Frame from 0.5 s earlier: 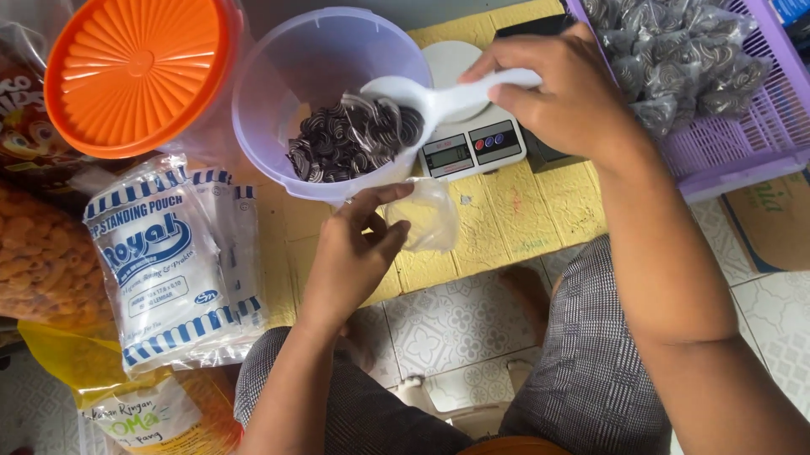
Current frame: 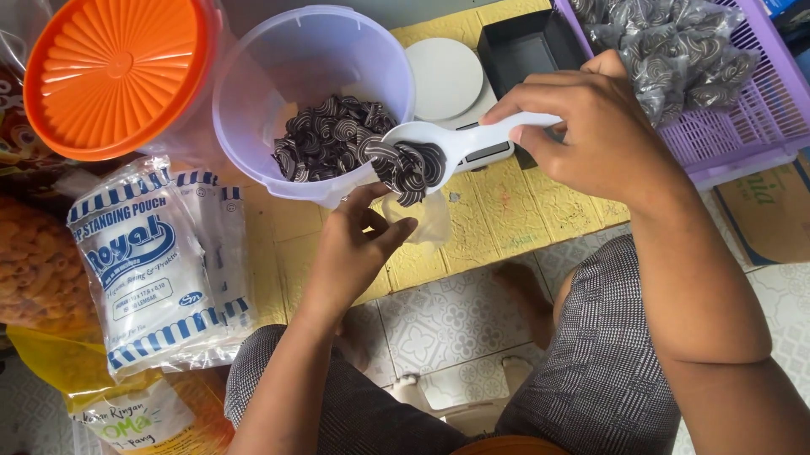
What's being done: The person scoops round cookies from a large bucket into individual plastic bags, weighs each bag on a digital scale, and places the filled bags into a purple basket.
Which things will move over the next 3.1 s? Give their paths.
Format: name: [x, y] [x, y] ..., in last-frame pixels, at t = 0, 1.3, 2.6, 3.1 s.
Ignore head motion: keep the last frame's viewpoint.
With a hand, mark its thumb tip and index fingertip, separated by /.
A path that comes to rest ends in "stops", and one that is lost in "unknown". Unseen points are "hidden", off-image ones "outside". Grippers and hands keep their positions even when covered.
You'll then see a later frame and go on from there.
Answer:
white plastic scoop: [453, 143] [455, 141] [343, 95] [337, 117]
scoopful of striped round cookies: [406, 168] [423, 169] [409, 221] [400, 219]
left hand: [413, 221]/[394, 194] [425, 218]/[414, 187] [409, 224]/[422, 206] [376, 228]/[402, 191]
right hand: [515, 131]/[489, 128] [533, 123]/[498, 123] [404, 74]/[376, 79] [375, 80]/[365, 104]

